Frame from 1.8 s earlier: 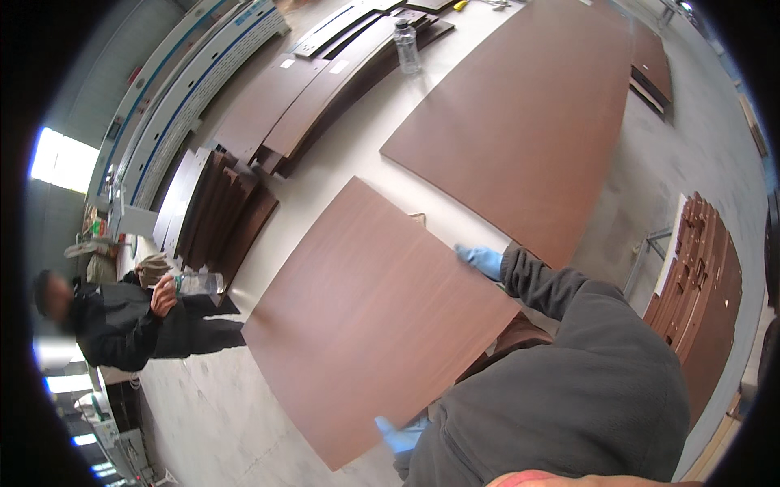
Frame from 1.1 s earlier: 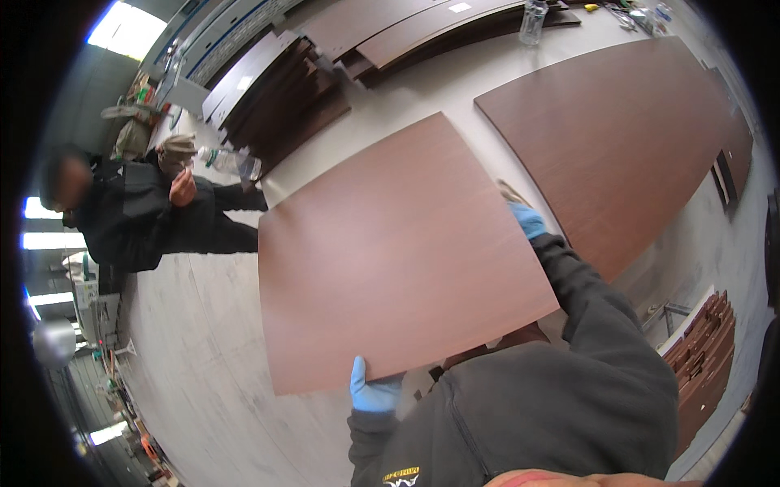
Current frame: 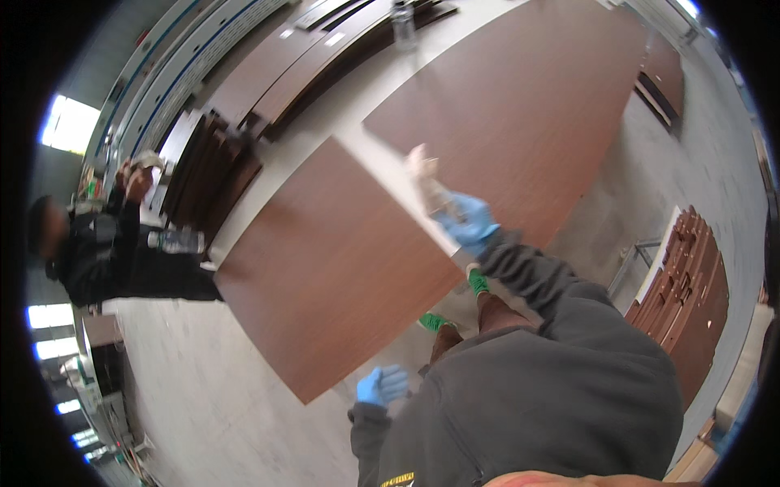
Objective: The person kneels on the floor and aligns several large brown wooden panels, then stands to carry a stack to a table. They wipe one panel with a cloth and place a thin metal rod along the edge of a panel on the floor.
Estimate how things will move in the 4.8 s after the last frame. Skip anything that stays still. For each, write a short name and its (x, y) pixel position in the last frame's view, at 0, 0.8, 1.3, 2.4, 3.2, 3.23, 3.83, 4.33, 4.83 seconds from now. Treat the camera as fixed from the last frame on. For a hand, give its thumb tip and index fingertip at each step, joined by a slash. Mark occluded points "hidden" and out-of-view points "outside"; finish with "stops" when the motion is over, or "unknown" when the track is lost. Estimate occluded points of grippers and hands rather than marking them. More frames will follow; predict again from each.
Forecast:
beige wiping cloth: (427, 180) (453, 281) (532, 162) (556, 70) (542, 79) stops
left hand: (373, 363)/(393, 363) (443, 298)/(445, 281) (454, 280)/(468, 276) (553, 78)/(539, 70) (546, 36)/(527, 23) (546, 36)/(526, 25) (550, 38)/(529, 29) (548, 38)/(527, 28) (538, 37)/(519, 27)
right hand: (434, 213)/(431, 201) (458, 267)/(448, 262) (552, 145)/(526, 147) (564, 51)/(558, 46) outside outside outside outside outside

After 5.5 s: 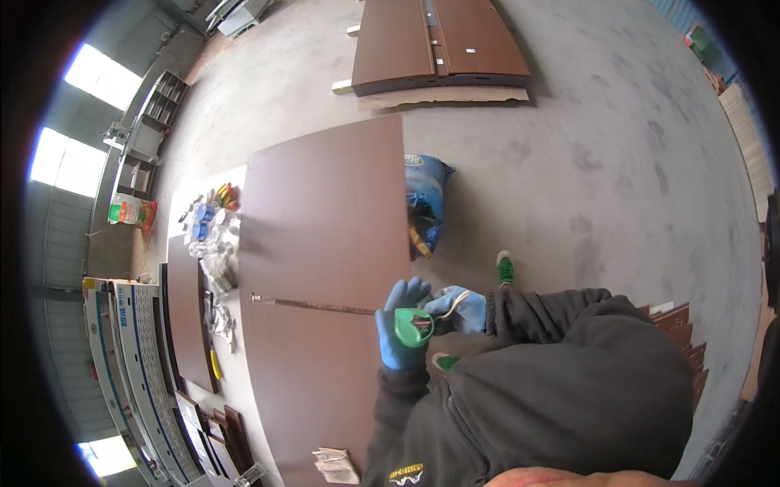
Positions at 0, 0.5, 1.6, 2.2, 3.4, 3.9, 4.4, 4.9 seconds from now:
green tape measure: (413, 326) (490, 189) (364, 36) (260, 67) (267, 17) outside outside outside
left hand: (374, 315)/(404, 284) (472, 165)/(490, 171) (364, 36)/(374, 39) (267, 76)/(273, 78) (269, 16)/(272, 17) outside outside outside
right hand: (428, 308)/(418, 309) (493, 144)/(487, 143) (366, 1)/(362, 6) (308, 11)/(305, 15) (263, 12)/(268, 15) outside outside outside

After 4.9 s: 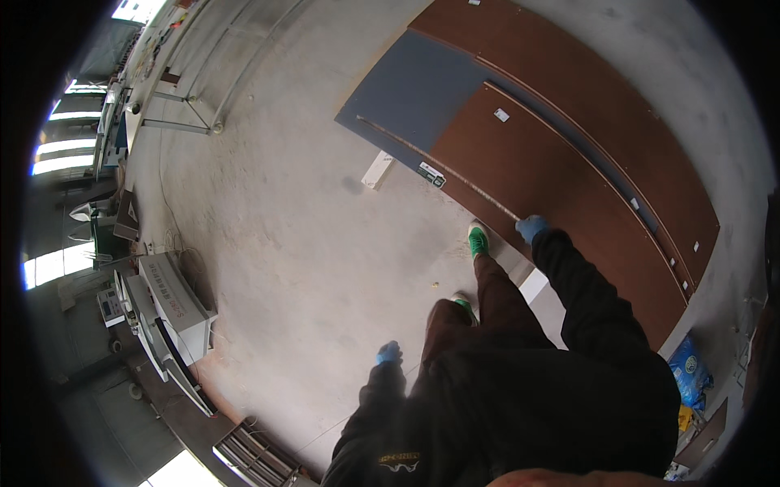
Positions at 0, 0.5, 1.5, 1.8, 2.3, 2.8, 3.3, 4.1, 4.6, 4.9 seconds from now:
green tape measure: (524, 225) (485, 164) (498, 172) (495, 173) (495, 169) (496, 170) (496, 171) (497, 170) (497, 171) (495, 178)
left hand: (394, 340)/(397, 343) (429, 301)/(429, 302) (439, 270)/(425, 263) (452, 172)/(440, 157) (465, 160)/(453, 142) stops
right hand: (515, 223)/(520, 226) (476, 162)/(486, 165) (491, 169)/(497, 172) (489, 173)/(496, 174) (492, 175)/(500, 171) (493, 176)/(501, 172) (493, 176)/(501, 173) (495, 178)/(503, 173) (494, 179)/(502, 177) (492, 185)/(498, 184)

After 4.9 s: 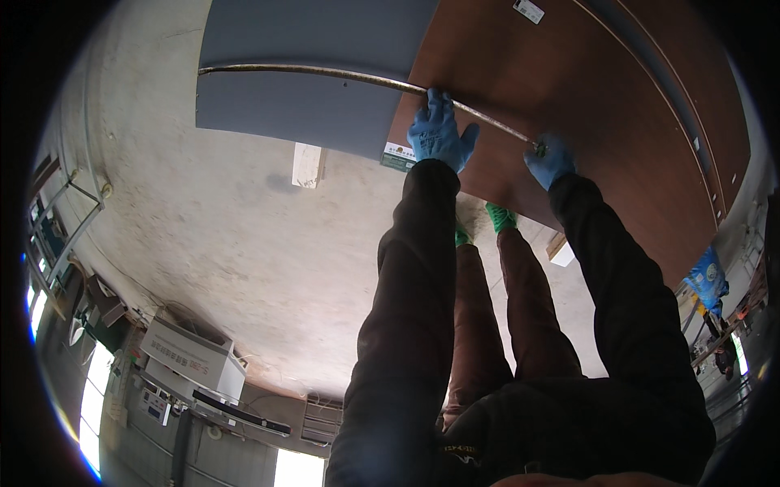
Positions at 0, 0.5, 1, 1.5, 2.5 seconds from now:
green tape measure: (539, 149) (526, 152) (528, 165) (530, 158) (525, 334)
left hand: (475, 128)/(445, 95) (460, 123)/(427, 91) (461, 134)/(430, 102) (464, 136)/(429, 99) (523, 289)/(530, 271)
right hand: (527, 152)/(535, 144) (511, 157)/(522, 148) (515, 171)/(526, 157) (517, 163)/(526, 153) (502, 337)/(504, 330)

